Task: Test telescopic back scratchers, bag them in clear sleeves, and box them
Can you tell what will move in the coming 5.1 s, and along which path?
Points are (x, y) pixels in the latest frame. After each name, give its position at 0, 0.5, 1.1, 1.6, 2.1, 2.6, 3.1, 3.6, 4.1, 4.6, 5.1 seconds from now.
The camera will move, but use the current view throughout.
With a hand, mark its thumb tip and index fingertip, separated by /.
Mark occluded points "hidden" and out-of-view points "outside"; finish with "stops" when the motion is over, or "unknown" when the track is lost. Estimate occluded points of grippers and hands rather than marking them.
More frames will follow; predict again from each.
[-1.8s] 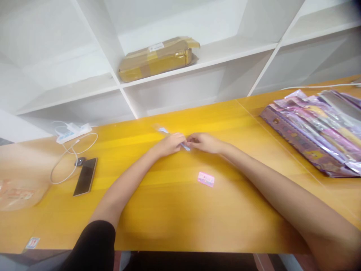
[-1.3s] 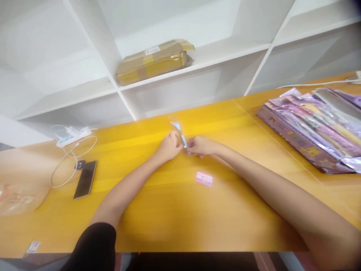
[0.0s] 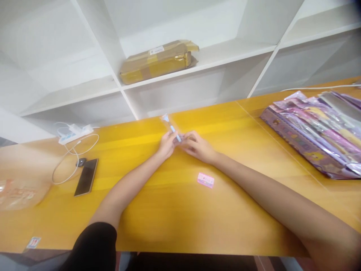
blue back scratcher in clear sleeve: (173, 129) (181, 128) (186, 125) (189, 121) (184, 118) (189, 119) (188, 120) (187, 124) (188, 128) (190, 123) (189, 122)
left hand: (179, 130)/(177, 133) (186, 135)/(184, 140) (186, 137)/(187, 138) (191, 147)/(192, 137) (186, 138)/(186, 136) (187, 139)/(187, 138) (186, 138)/(185, 140) (187, 138)/(182, 141) (187, 138)/(184, 140) (188, 142)/(182, 141) (189, 143)/(182, 142)
right hand: (184, 148)/(180, 146) (181, 146)/(183, 141) (183, 144)/(187, 132) (183, 142)/(189, 129) (184, 139)/(191, 142) (185, 140)/(185, 142) (186, 140)/(189, 146) (187, 139)/(192, 146) (188, 136)/(193, 145) (186, 144)/(191, 148) (187, 145)/(191, 150)

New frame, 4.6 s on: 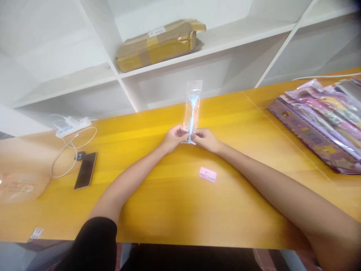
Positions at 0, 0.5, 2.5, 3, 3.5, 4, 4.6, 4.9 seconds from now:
blue back scratcher in clear sleeve: (192, 114) (192, 114) (179, 126) (182, 136) (183, 148) (182, 151) (182, 155) (182, 156)
small pink header card: (208, 174) (208, 174) hidden (193, 131) (193, 133) (190, 132) stops
left hand: (190, 135)/(183, 134) (191, 136)/(184, 135) (180, 121)/(177, 127) (179, 120)/(183, 124) (188, 128)/(188, 127) unknown

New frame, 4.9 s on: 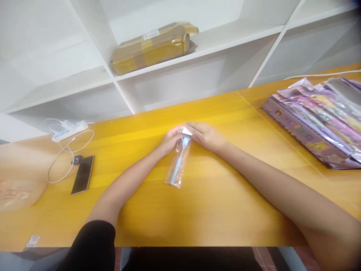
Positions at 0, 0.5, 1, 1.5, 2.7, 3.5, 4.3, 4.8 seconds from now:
small pink header card: (187, 131) (189, 130) (199, 118) (193, 120) (188, 127) (185, 132) stops
left hand: (185, 135)/(187, 129) (189, 137)/(189, 130) (189, 143)/(194, 129) (181, 133)/(187, 125) (177, 131)/(186, 123) stops
right hand: (191, 135)/(183, 127) (193, 128)/(188, 126) (197, 120)/(198, 127) (196, 122)/(195, 126) (194, 127)/(190, 123) (192, 131)/(184, 127) (192, 131)/(185, 128) (193, 125)/(194, 121)

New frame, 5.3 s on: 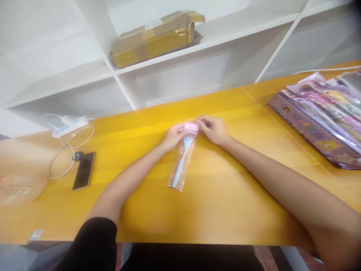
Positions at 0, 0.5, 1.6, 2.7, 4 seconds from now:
right hand: (196, 122)/(195, 124) (193, 126)/(189, 127) (189, 132)/(190, 129) (189, 133)/(192, 134) (190, 134)/(191, 134)

